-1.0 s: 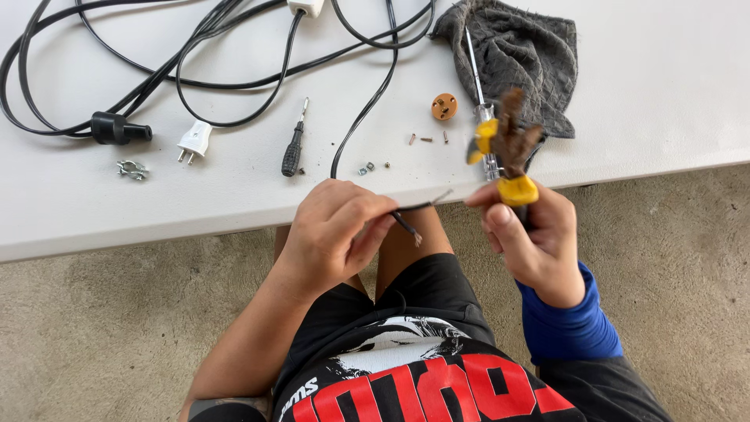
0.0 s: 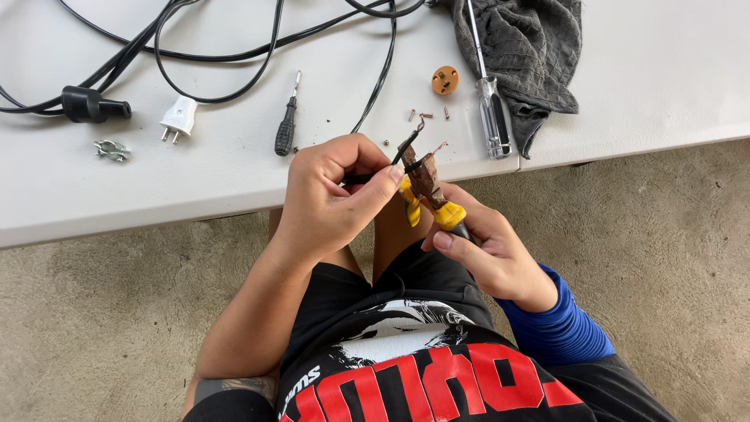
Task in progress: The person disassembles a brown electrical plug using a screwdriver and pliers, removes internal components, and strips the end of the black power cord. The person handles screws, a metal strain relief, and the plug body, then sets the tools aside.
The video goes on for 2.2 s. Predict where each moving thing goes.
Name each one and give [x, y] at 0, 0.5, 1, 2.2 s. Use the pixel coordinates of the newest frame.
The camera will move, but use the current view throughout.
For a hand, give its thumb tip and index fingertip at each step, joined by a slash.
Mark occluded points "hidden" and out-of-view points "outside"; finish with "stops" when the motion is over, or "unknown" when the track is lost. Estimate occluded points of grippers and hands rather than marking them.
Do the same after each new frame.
yellow-handled rusty pliers: [434, 199] [430, 196] [428, 197] [603, 44]
black power cord with stripped ends: [366, 113] [373, 113] [373, 114] [325, 80]
left hand: [395, 171]/[387, 182] [397, 175]/[386, 187] [396, 177]/[386, 189] [315, 130]/[306, 132]
right hand: [440, 238]/[419, 192] [433, 233]/[413, 186] [432, 234]/[411, 191] [591, 90]/[582, 105]

